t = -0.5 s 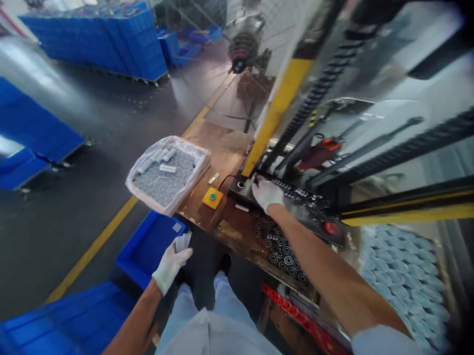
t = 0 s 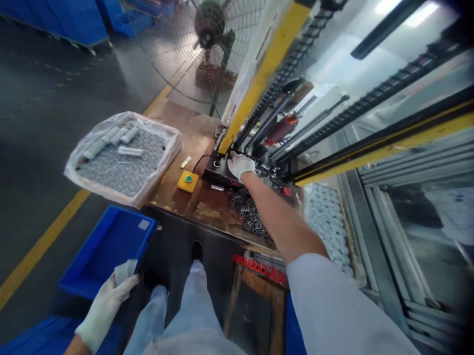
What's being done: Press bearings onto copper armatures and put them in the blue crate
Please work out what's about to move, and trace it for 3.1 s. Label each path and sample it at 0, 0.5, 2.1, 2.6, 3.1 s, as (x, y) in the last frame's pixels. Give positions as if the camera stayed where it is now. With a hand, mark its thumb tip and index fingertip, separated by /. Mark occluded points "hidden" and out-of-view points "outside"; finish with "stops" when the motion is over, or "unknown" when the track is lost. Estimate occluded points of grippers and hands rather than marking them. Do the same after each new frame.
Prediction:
crumpled translucent plastic wrapper: (125, 270) (156, 263) hidden hidden hidden
small cream utility knife: (185, 162) (185, 162) (185, 162) (189, 160) (225, 176)
left hand: (140, 274)/(135, 269) (171, 264)/(159, 262) (168, 236)/(168, 230) (189, 164)/(185, 163) (237, 189)/(232, 187)
right hand: (230, 161)/(231, 157) (232, 158)/(231, 147) unknown

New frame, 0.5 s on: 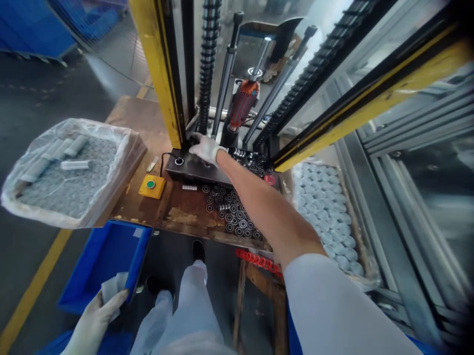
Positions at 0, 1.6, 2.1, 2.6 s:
small cream utility knife: (152, 165) (152, 165) (155, 159) (177, 175)
left hand: (129, 287)/(123, 283) (131, 252)/(134, 244) (155, 164)/(151, 164) (190, 188)/(190, 186)

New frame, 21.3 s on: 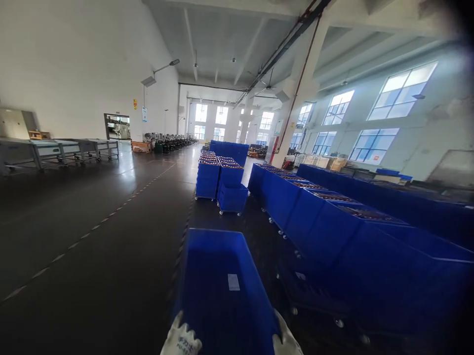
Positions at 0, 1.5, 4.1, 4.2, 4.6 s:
empty blue crate with white label: (221, 291) (184, 178) hidden hidden hidden
left hand: (200, 352)/(204, 351) (178, 184)/(180, 187) unknown

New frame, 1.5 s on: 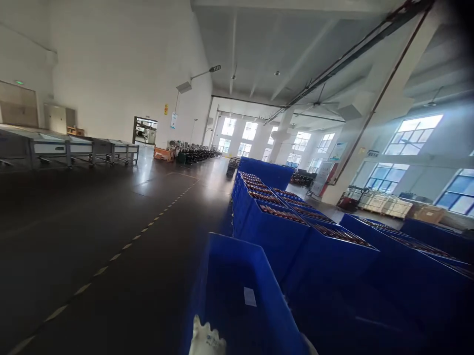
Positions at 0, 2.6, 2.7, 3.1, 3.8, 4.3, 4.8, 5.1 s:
empty blue crate with white label: (241, 301) hidden hidden hidden (219, 166) (218, 165) stops

